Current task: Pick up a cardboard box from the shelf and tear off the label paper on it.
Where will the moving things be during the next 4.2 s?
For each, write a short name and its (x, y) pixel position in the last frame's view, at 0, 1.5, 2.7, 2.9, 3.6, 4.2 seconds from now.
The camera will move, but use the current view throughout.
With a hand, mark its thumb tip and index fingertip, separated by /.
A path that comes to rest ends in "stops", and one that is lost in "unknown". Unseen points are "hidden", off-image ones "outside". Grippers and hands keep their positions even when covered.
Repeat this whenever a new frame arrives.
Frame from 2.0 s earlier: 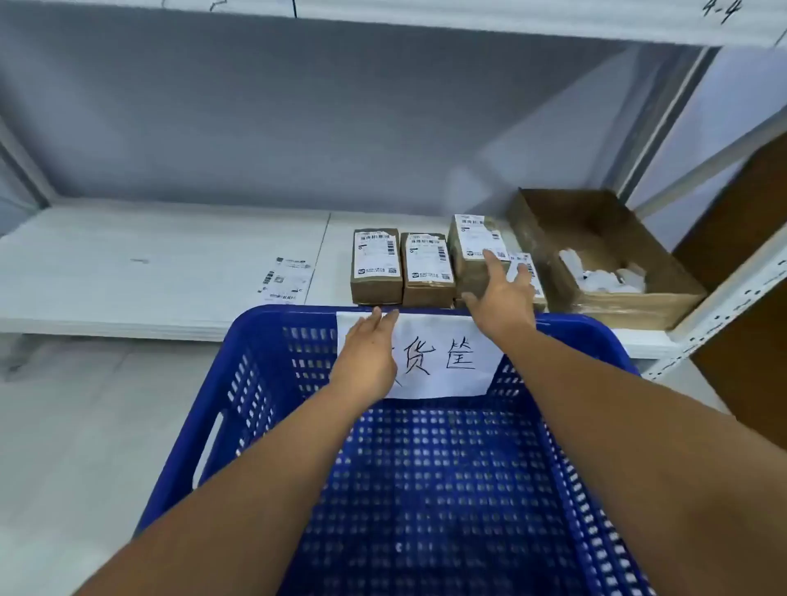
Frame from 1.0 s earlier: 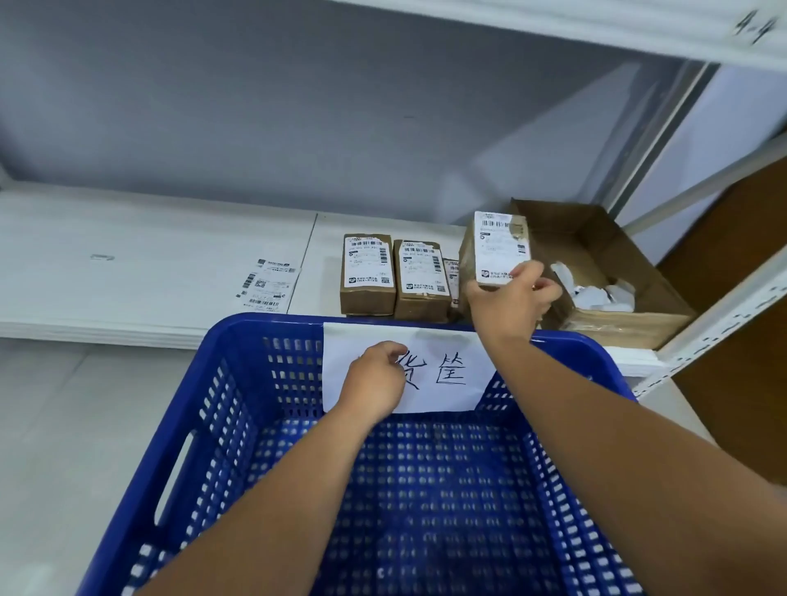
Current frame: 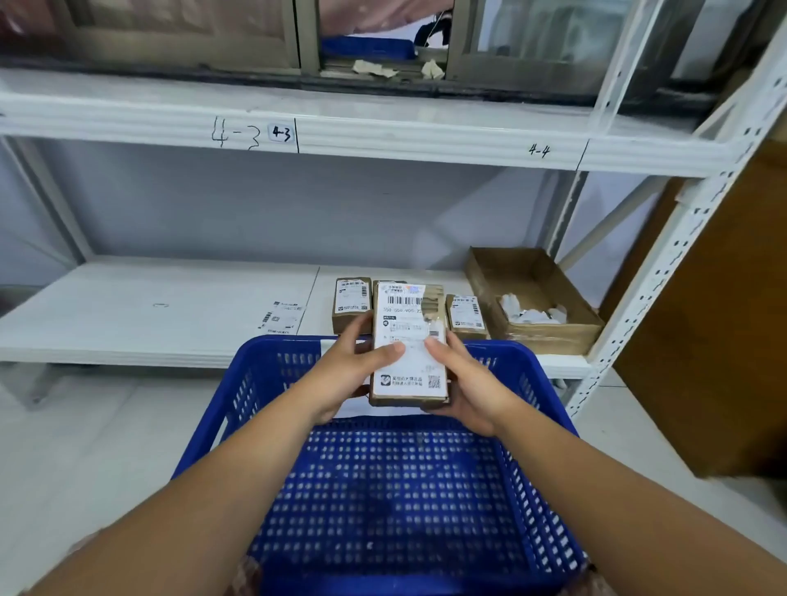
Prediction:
small taped cardboard box: (409, 343) (384, 389) (392, 412) (394, 412) (412, 415) (424, 418)
old white shipping label with torn corner: (409, 342) (380, 374) (393, 404) (394, 404) (411, 402) (425, 411)
left hand: (405, 345)/(385, 313) (354, 328)/(351, 329) (389, 362)/(390, 358) (397, 357)/(391, 362) (405, 364)/(392, 372) (407, 389)/(409, 387)
right hand: (419, 342)/(421, 326) (398, 355)/(394, 367) (405, 368)/(402, 373) (408, 370)/(403, 375) (417, 368)/(415, 383) (424, 373)/(428, 387)

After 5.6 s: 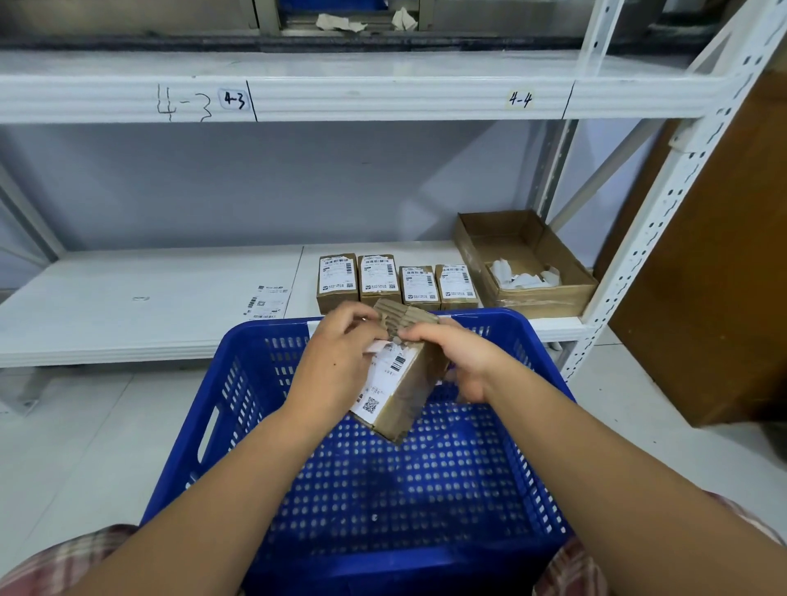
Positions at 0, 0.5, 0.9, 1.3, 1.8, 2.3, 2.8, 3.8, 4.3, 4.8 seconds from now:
small taped cardboard box: (397, 371) (412, 386) (412, 391) (408, 401) (408, 396) (413, 397) (404, 392) (380, 369) (387, 384) (388, 380)
old white shipping label with torn corner: (384, 379) (392, 413) (391, 403) (380, 404) (382, 399) (386, 393) (382, 379) (358, 364) (378, 347) (382, 345)
left hand: (372, 352)/(382, 335) (395, 369)/(407, 363) (384, 378)/(405, 352) (356, 391)/(393, 356) (376, 384)/(381, 360) (377, 385)/(379, 356) (376, 363)/(394, 333) (364, 341)/(359, 357) (376, 353)/(370, 363) (374, 346)/(373, 343)
right hand: (394, 334)/(410, 333) (396, 330)/(398, 296) (399, 353)/(399, 358) (394, 360)/(399, 363) (397, 356)/(404, 362) (404, 355)/(413, 359) (399, 348)/(405, 358) (373, 367)/(391, 335) (378, 368)/(395, 317) (377, 365)/(394, 316)

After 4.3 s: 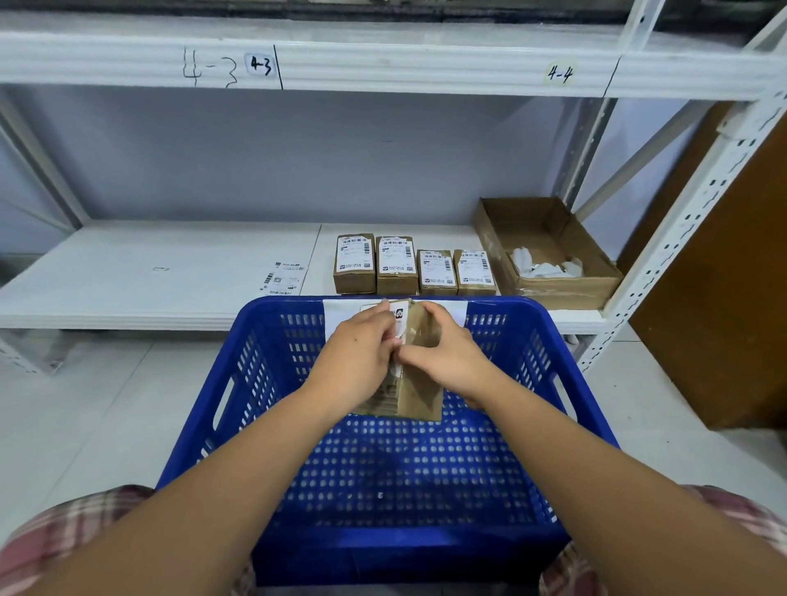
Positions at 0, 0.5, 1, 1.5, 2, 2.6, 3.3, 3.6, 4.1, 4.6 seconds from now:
small taped cardboard box: (403, 365) (405, 361) (405, 355) (402, 348) (407, 340) (413, 355) (419, 344) (424, 346) (428, 340) (402, 362)
old white shipping label with torn corner: (396, 327) (400, 325) (395, 322) (382, 327) (390, 303) (400, 304) (389, 293) (382, 293) (400, 298) (377, 312)
left hand: (394, 333)/(388, 343) (392, 326)/(391, 323) (390, 315)/(384, 328) (379, 295)/(373, 315) (366, 274)/(380, 296) (384, 308)/(370, 325) (375, 302)/(387, 285) (363, 300)/(375, 285) (390, 289)/(339, 246) (401, 303)/(383, 311)
right hand: (395, 348)/(414, 298) (394, 345)/(413, 297) (402, 342)/(416, 298) (418, 335)/(421, 295) (420, 311)/(444, 296) (406, 314)/(438, 305) (418, 322)/(434, 291) (422, 329)/(436, 289) (407, 328)/(459, 278) (386, 342)/(418, 290)

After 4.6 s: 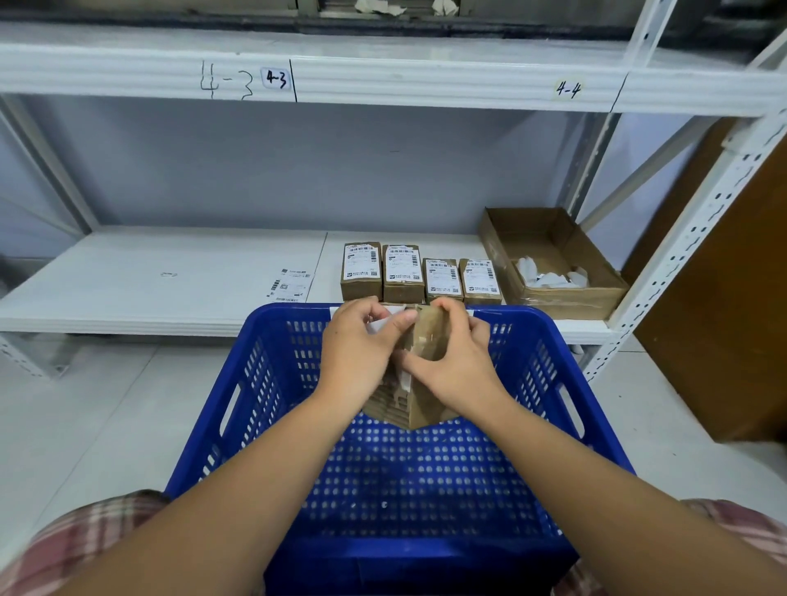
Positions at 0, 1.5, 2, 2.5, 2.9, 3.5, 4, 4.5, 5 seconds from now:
small taped cardboard box: (412, 371) (421, 350) (425, 341) (423, 340) (411, 349) (413, 344) (416, 365) (407, 362) (406, 362)
old white shipping label with torn corner: (387, 321) (402, 341) (408, 324) (399, 325) (389, 335) (396, 326) (393, 333) (388, 324) (376, 326)
left hand: (412, 312)/(393, 320) (390, 301)/(392, 325) (388, 297)/(399, 316) (369, 294)/(383, 311) (366, 298)/(375, 320) (385, 290)/(394, 312) (411, 328)/(404, 326) (394, 311)/(384, 323) (377, 300)/(375, 310)
right hand: (397, 350)/(428, 299) (417, 311)/(446, 303) (432, 303)/(451, 306) (434, 301)/(454, 308) (415, 329)/(443, 318) (410, 326)/(436, 284) (395, 350)/(419, 325) (396, 347)/(417, 326) (402, 351)/(421, 328)

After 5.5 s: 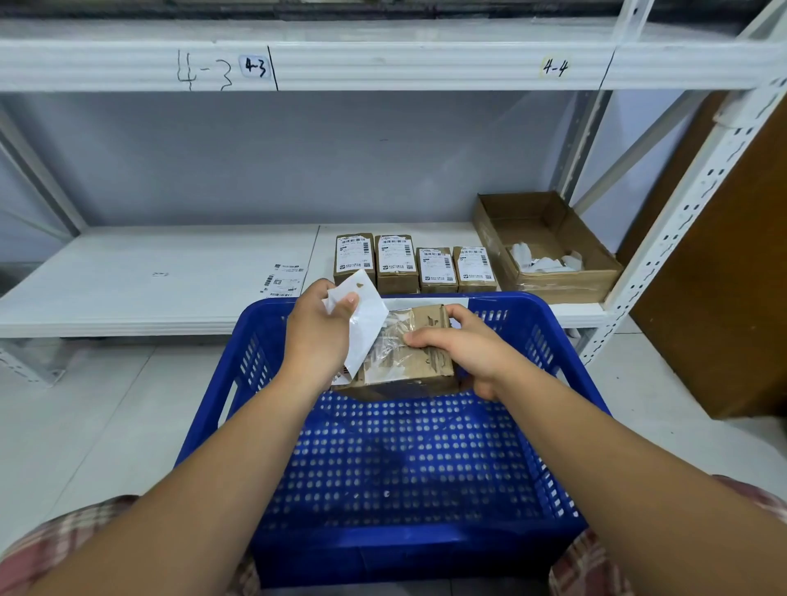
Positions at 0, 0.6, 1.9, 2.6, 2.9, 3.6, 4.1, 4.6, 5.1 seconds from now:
small taped cardboard box: (400, 353) (409, 345) (376, 380) (363, 408) (369, 393) (403, 316) (396, 310) (429, 317) (444, 340)
old white shipping label with torn corner: (359, 317) (311, 300) (375, 286) (369, 288) (367, 291) (465, 298) (458, 291) (523, 282) (550, 263)
left hand: (349, 287)/(347, 287) (294, 281)/(300, 278) (389, 306)/(369, 272) (357, 299)/(361, 261) (355, 299)/(326, 240) (394, 309)/(396, 327) (396, 308)/(380, 307) (423, 313)/(415, 315) (428, 333)/(437, 340)
right hand: (403, 341)/(419, 319) (418, 328)/(428, 319) (373, 374)/(393, 348) (366, 396)/(377, 300) (373, 382)/(386, 297) (422, 298)/(438, 312) (487, 277)/(471, 297) (532, 291)/(535, 289) (561, 274)/(570, 268)

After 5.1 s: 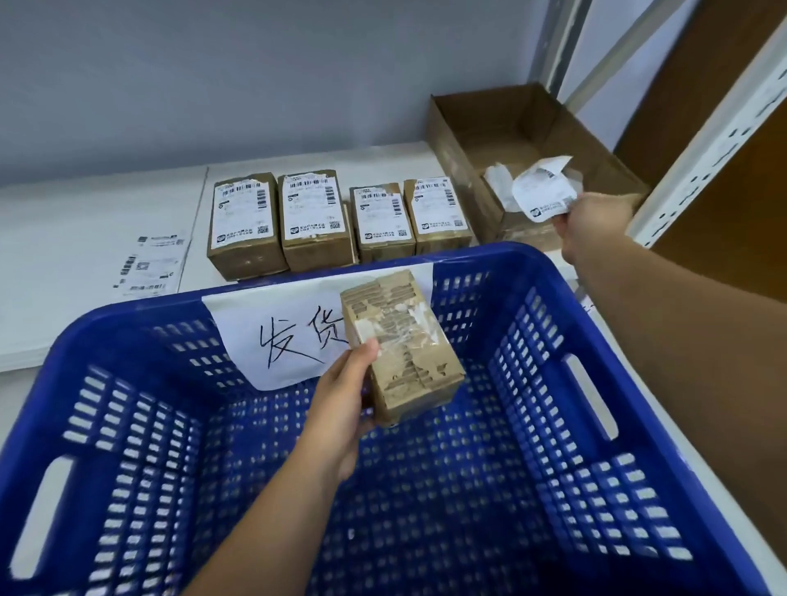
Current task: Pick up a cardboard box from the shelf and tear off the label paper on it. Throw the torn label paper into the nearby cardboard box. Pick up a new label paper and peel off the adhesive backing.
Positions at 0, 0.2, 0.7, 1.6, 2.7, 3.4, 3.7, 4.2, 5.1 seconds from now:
small taped cardboard box: (401, 347) (405, 353) (415, 370) (335, 334) (180, 360) (214, 364) (216, 363) (254, 239) (248, 169)
new white shipping label: (149, 265) (149, 265) (149, 265) (149, 265) (149, 265) (152, 254) (144, 248) (107, 184) (233, 177)
left hand: (372, 341)/(389, 345) (375, 347)/(391, 350) (386, 359)/(395, 360) (300, 313)/(323, 320) (102, 336)/(117, 322) (196, 293)/(161, 290) (167, 276)/(166, 277) (127, 236)/(124, 232) (136, 203)/(163, 210)
right hand: (569, 208)/(579, 197) (568, 211)/(571, 188) (552, 230)/(549, 208) (423, 231)/(409, 263) (201, 332)/(267, 291) (239, 361)/(260, 332) (241, 358)/(262, 333) (291, 240)/(297, 235) (342, 88)/(343, 111)

